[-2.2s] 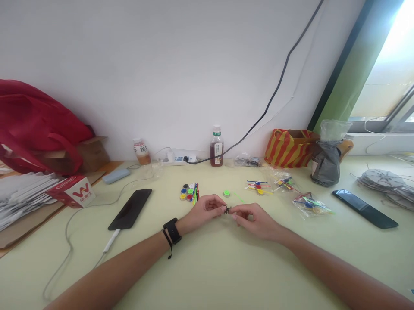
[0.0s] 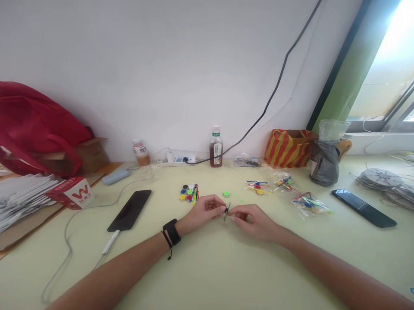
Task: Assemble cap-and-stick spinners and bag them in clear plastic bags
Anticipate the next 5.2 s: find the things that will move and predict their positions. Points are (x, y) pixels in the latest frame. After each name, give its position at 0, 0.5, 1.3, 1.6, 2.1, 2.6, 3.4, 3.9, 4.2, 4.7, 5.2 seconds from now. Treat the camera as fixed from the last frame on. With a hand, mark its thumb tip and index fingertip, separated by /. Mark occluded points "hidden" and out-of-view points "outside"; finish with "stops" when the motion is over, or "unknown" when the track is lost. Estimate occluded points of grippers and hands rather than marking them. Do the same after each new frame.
right hand: (232, 220)/(228, 221) (232, 218)/(227, 219) (232, 218)/(226, 214) (233, 216)/(227, 214) (232, 218)/(228, 217) (232, 217)/(227, 215) (232, 222)/(227, 221) (232, 220)/(224, 213) (233, 219)/(225, 212) (233, 219)/(226, 217) (233, 220)/(225, 213)

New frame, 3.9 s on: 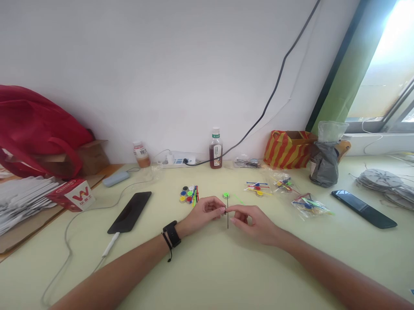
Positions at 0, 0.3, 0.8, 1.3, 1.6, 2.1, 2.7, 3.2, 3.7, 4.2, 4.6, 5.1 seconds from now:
right hand: (232, 221)/(224, 215) (233, 221)/(225, 213) (233, 221)/(227, 218) (233, 222)/(225, 215) (233, 221)/(231, 225) (233, 222)/(235, 229) (233, 219)/(226, 200) (235, 220)/(225, 210) (235, 216)/(230, 204) (235, 222)/(224, 200) (236, 216)/(229, 201) (235, 218)/(228, 195)

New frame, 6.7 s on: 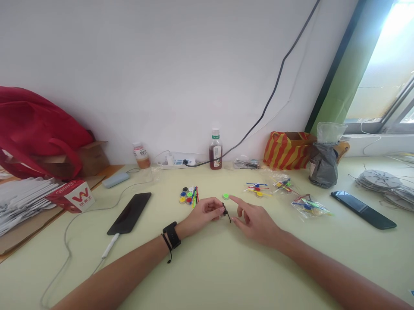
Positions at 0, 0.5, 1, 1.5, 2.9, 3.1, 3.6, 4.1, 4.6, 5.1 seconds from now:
black cap-and-stick spinner: (226, 213) (226, 212) (226, 212) (226, 212) (225, 212) (225, 212) (225, 212) (225, 212) (229, 217) (236, 219)
left hand: (227, 210)/(223, 212) (227, 210)/(222, 212) (227, 210)/(222, 212) (227, 210)/(222, 212) (227, 210)/(225, 211) (226, 209)/(224, 211) (226, 209)/(225, 212) (226, 210)/(224, 211) (229, 218)/(226, 218) (228, 227)/(228, 229)
right hand: (235, 218)/(229, 201) (236, 222)/(234, 223) (234, 226)/(229, 220) (235, 222)/(232, 220) (234, 227)/(222, 204) (235, 223)/(227, 212) (237, 216)/(236, 214) (237, 221)/(239, 225) (234, 227)/(226, 214) (237, 220)/(236, 224)

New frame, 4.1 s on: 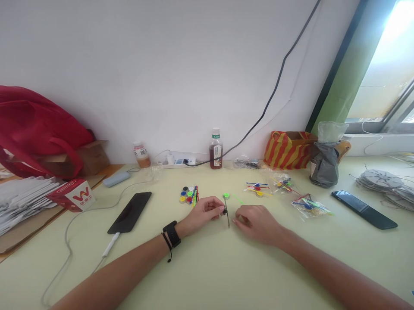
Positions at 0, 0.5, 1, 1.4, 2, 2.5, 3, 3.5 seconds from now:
black cap-and-stick spinner: (226, 212) (230, 216) (237, 219) (238, 213) (243, 200) (241, 200) (242, 200) (231, 218)
bunch of colorful assembled spinners: (257, 188) (257, 188) (257, 188) (257, 188) (257, 188) (257, 188) (256, 187) (227, 215)
left hand: (227, 209)/(225, 211) (230, 217)/(226, 217) (229, 227)/(228, 229) (225, 223)/(225, 225) (222, 216)/(224, 219) (221, 215)/(225, 218) (222, 216)/(225, 218) (229, 232)/(229, 197)
right hand: (237, 221)/(239, 224) (234, 226)/(226, 214) (237, 220)/(236, 224) (239, 211)/(237, 216) (246, 207)/(238, 196) (245, 203)/(241, 197) (248, 201)/(251, 182) (235, 230)/(224, 205)

